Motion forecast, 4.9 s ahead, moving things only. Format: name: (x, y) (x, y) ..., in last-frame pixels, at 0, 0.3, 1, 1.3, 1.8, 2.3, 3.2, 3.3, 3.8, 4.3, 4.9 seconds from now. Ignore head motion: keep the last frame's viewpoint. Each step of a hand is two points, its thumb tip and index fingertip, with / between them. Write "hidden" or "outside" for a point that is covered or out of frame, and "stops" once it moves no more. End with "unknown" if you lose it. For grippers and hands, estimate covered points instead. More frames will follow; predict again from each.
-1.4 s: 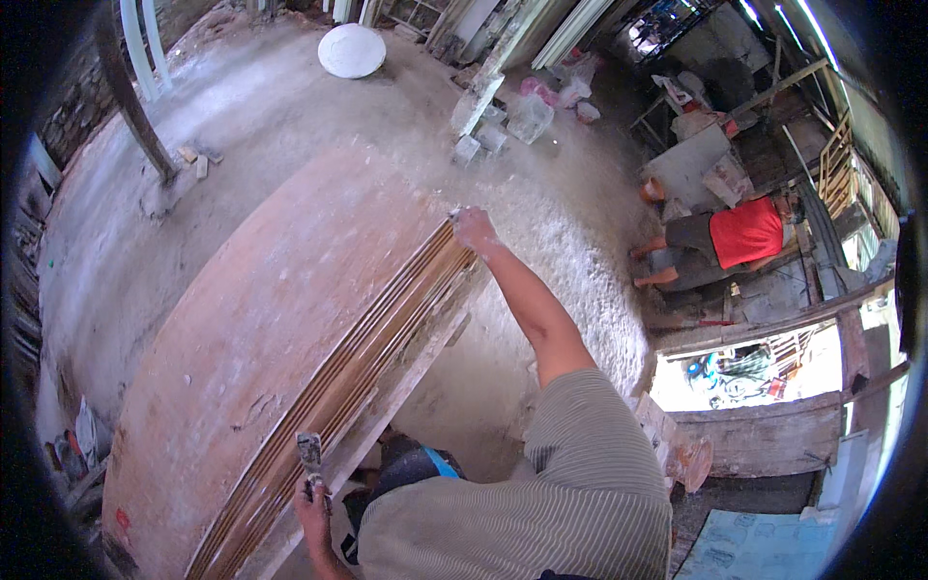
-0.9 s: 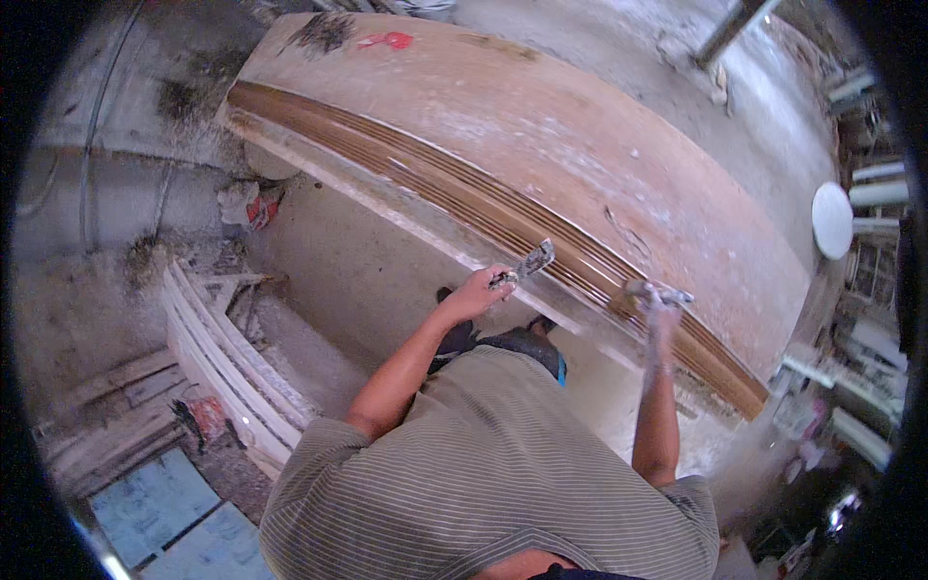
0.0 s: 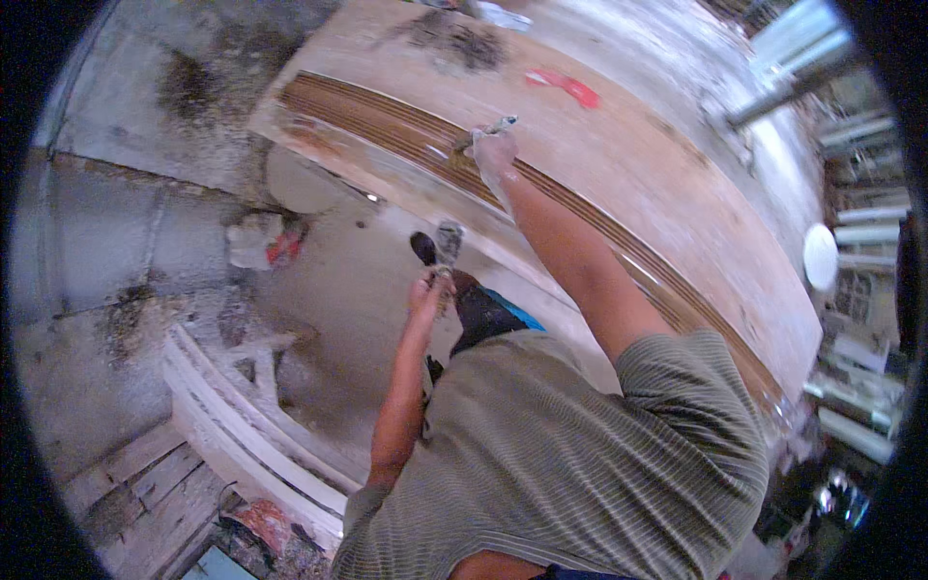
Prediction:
paintbrush with tan bristles: (486, 133) (351, 86) (434, 118) (562, 213) (696, 309) (749, 378) (779, 435) (780, 433) (740, 398) (648, 292) (490, 180)
plaster-stained metal putty knife: (445, 255) (395, 199) (378, 189) (376, 187) (532, 259) (672, 342) (708, 378) (705, 379) (682, 358) (579, 270) (411, 182)
left hand: (446, 275)/(447, 273) (392, 218)/(394, 215) (363, 208)/(367, 204) (362, 203)/(366, 203) (518, 273)/(521, 267) (658, 347)/(657, 344) (704, 390)/(699, 385) (701, 396)/(694, 389) (676, 373)/(669, 365) (575, 296)/(566, 286) (436, 178)/(425, 181)
right hand: (476, 132)/(477, 136) (344, 92)/(352, 99) (429, 124)/(434, 130) (558, 204)/(558, 210) (703, 310)/(700, 310) (751, 374)/(750, 374) (783, 434)/(780, 437) (781, 430)/(780, 432) (737, 398)/(739, 392) (646, 295)/(646, 290) (481, 179)/(481, 175)

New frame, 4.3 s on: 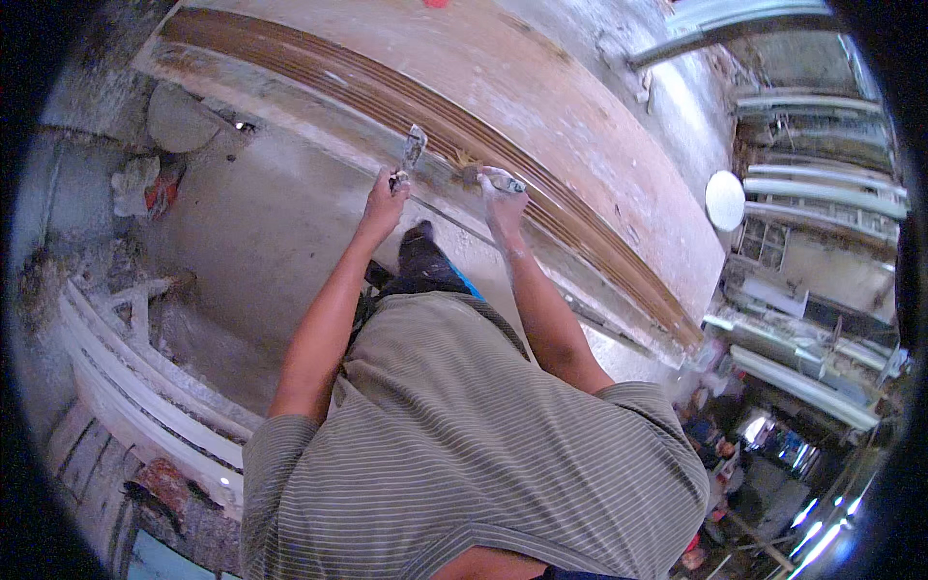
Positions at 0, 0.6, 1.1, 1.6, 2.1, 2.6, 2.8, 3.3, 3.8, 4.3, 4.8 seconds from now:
paintbrush with tan bristles: (486, 174) (257, 50) (164, 18) (161, 4) (141, 155) (127, 337) (175, 460) (276, 539) (271, 532) (266, 514) (326, 567)
plaster-stained metal putty knife: (409, 155) (224, 77) (167, 48) (142, 48) (158, 62) (166, 260) (218, 393) (289, 525) (278, 533) (272, 510) (332, 562)
left hand: (404, 181)/(397, 173) (280, 86)/(273, 91) (228, 62)/(238, 61) (189, 79)/(196, 83) (206, 82)/(202, 86) (249, 231)/(249, 249) (269, 325)/(273, 334) (285, 449)/(284, 444) (354, 481)/(349, 477) (419, 496)/(413, 492) (496, 459)/(490, 457)
right hand: (483, 177)/(483, 172) (314, 77)/(316, 74) (198, 34)/(202, 33) (178, 28)/(187, 24) (239, 196)/(242, 198) (217, 273)/(229, 279) (220, 325)/(239, 350) (282, 438)/(278, 450) (267, 490)/(267, 490) (259, 485)/(253, 492) (436, 503)/(438, 506)

